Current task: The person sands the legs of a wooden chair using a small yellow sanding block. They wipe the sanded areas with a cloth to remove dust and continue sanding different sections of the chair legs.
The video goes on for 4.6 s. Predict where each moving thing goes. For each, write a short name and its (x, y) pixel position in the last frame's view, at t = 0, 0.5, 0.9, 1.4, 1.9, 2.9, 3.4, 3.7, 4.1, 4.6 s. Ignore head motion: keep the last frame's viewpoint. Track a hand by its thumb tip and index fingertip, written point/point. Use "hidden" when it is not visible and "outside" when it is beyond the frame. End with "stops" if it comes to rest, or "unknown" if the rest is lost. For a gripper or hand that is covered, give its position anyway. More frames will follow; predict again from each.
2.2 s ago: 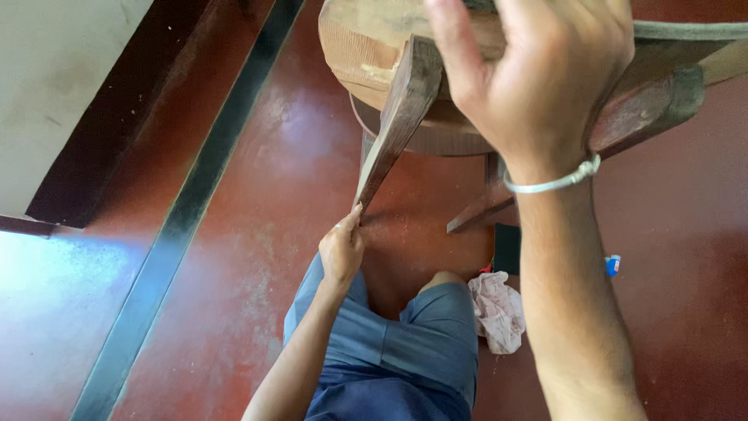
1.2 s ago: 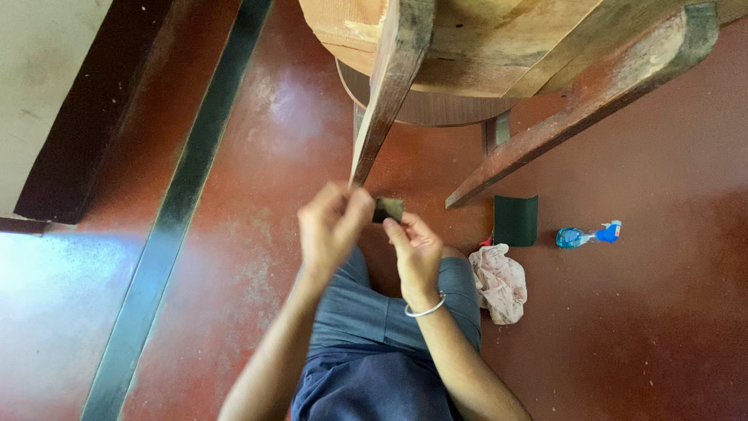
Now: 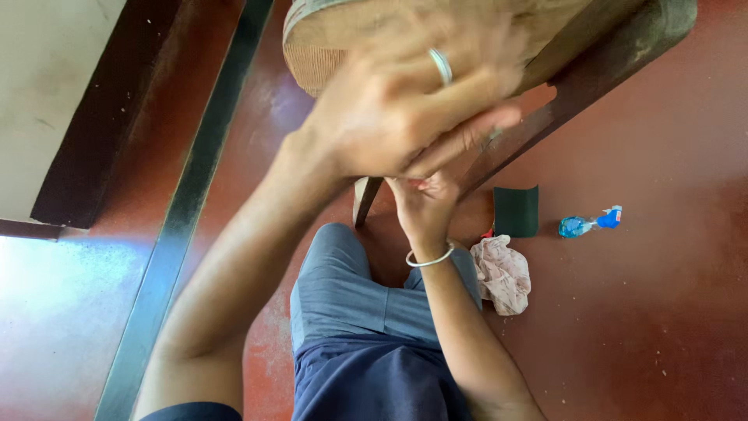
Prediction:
small yellow sandpaper piece: hidden hidden hidden (385, 149) (376, 151) (376, 154) (373, 158) (373, 156) (377, 154) (378, 162)
left hand: (487, 100)/(468, 75) (492, 156)/(462, 123) (444, 167)/(491, 99) (293, 227)/(285, 238) (299, 290)/(288, 308) (297, 287)/(283, 307) (298, 286)/(283, 309) (299, 288)/(279, 311) (300, 283)/(275, 298) (350, 118)/(322, 68)
right hand: (387, 168)/(394, 171) (394, 161)/(400, 162) (400, 163)/(405, 162) (386, 155)/(404, 163) (378, 157)/(394, 164) (375, 155)/(390, 162) (374, 160)/(390, 166) (374, 160)/(392, 166) (379, 160)/(395, 164) (379, 165)/(394, 166)

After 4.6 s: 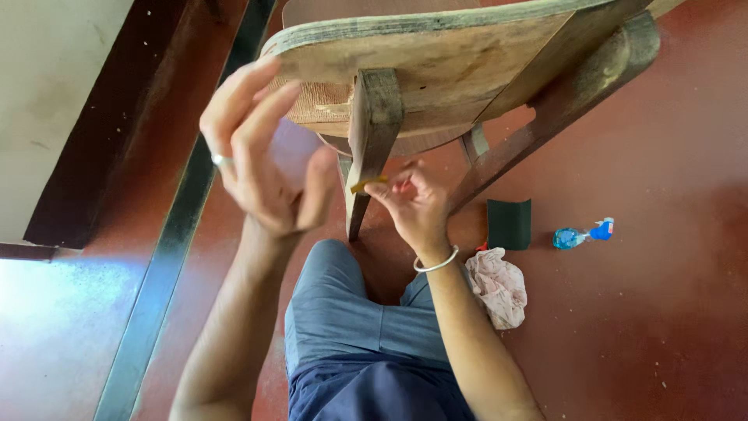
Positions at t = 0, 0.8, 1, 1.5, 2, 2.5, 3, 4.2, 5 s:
small yellow sandpaper piece: (368, 184) (378, 188) (376, 181) (368, 198) (369, 197) (370, 196) (355, 201) hidden hidden
left hand: (331, 150)/(301, 107) (378, 124)/(410, 102) (377, 123)/(408, 103) (377, 127)/(408, 107) (377, 128)/(411, 108) (386, 123)/(410, 100) (402, 117)/(400, 63) (376, 142)/(384, 54) (382, 141)/(393, 57)
right hand: (369, 187)/(384, 187) (368, 189)/(386, 191) (370, 187)/(391, 193) (357, 196)/(378, 202) (360, 197)/(376, 204) (360, 200)/(375, 206) (351, 200)/(368, 208) (349, 190)/(367, 193) (363, 165)/(381, 162)

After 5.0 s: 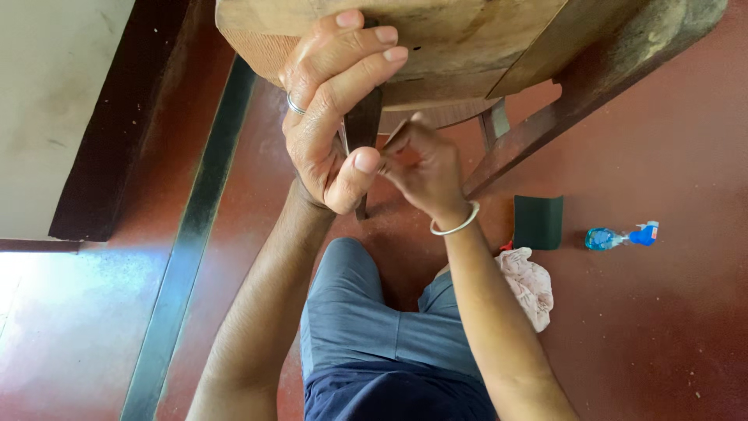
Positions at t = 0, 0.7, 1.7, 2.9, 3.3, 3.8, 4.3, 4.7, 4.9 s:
small yellow sandpaper piece: hidden (376, 159) (363, 196) hidden (357, 199) (336, 192) (271, 165) (266, 164) (327, 204)
left hand: (372, 151)/(388, 54) (368, 159)/(380, 60) (351, 155)/(355, 59) (335, 169)/(375, 57) (256, 189)/(272, 129) (212, 265)/(191, 254) (246, 259)/(224, 245) (238, 245)/(224, 240) (228, 215)/(220, 216)
right hand: (371, 165)/(391, 160) (371, 168)/(389, 161) (359, 198)/(380, 194) (362, 191)/(371, 196) (360, 202)/(371, 210) (336, 195)/(346, 201) (275, 170)/(282, 179) (268, 171)/(278, 181) (328, 209)/(333, 221)

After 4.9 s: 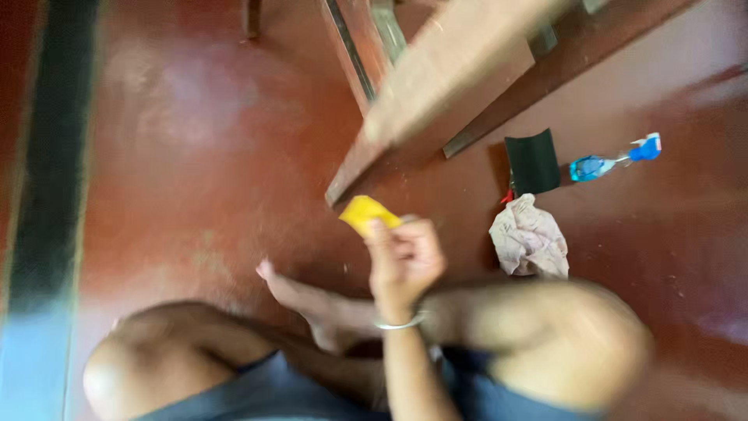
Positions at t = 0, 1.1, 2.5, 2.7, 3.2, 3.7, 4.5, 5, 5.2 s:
small yellow sandpaper piece: (368, 215) (436, 205) (440, 208) (440, 201) (464, 193) (437, 198) (437, 188) (450, 184) (435, 194)
left hand: (119, 276)/(99, 282) (414, 217)/(403, 192) (413, 221)/(403, 199) (411, 221)/(405, 198) (431, 223)/(426, 193) (424, 202)/(427, 179) (430, 184)/(420, 187) (440, 178)/(428, 184) (433, 180)/(422, 188)
right hand: (374, 223)/(388, 239) (435, 209)/(447, 220) (439, 212)/(455, 222) (440, 209)/(453, 222) (459, 201)/(471, 220) (446, 200)/(458, 223) (453, 219)/(475, 203) (395, 233)/(422, 198) (401, 232)/(418, 206)

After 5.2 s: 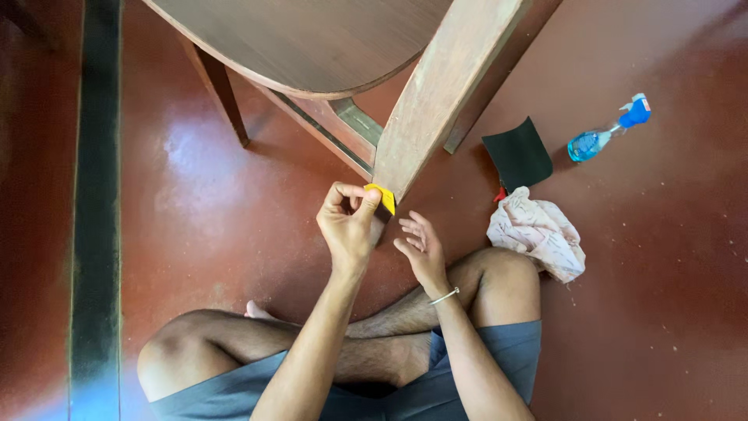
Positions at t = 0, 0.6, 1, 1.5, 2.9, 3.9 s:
small yellow sandpaper piece: (382, 196) (398, 196) (381, 213) (380, 221) (390, 227) (379, 228)
left hand: (377, 184)/(366, 195) (384, 182)/(375, 192) (372, 201)/(365, 209) (373, 207)/(367, 215) (383, 222)/(370, 229) (374, 220)/(363, 227)
right hand: (396, 242)/(410, 213) (392, 245)/(398, 225) stops

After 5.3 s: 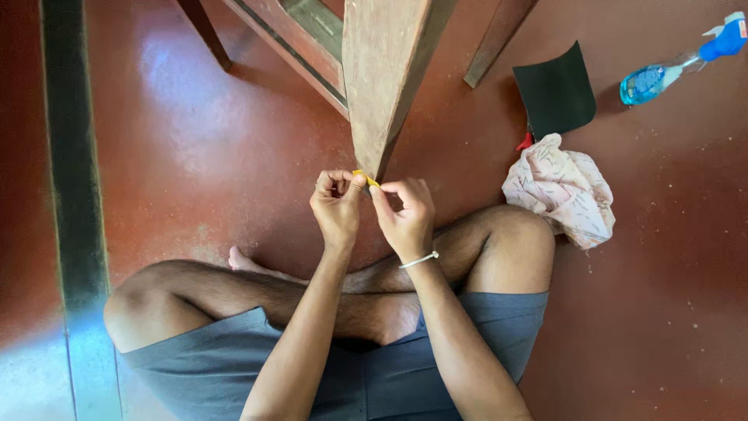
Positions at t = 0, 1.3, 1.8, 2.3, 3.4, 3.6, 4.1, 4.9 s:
small yellow sandpaper piece: (367, 179) (380, 170) (372, 165) (373, 169) (373, 180) (389, 176) (382, 186) (412, 180)
left hand: (364, 172)/(355, 178) (373, 169)/(358, 174) (369, 163)/(357, 168) (372, 158)/(358, 162) (374, 171)/(357, 175) (378, 172)/(362, 175) (373, 182)/(367, 186) (390, 181)/(383, 158)
right hand: (375, 183)/(386, 188) (382, 180)/(395, 192) (375, 175)/(388, 190) (388, 179)/(397, 180) (404, 188)/(412, 167) (405, 188)/(411, 167) (378, 195)/(386, 193) (408, 186)/(408, 179)

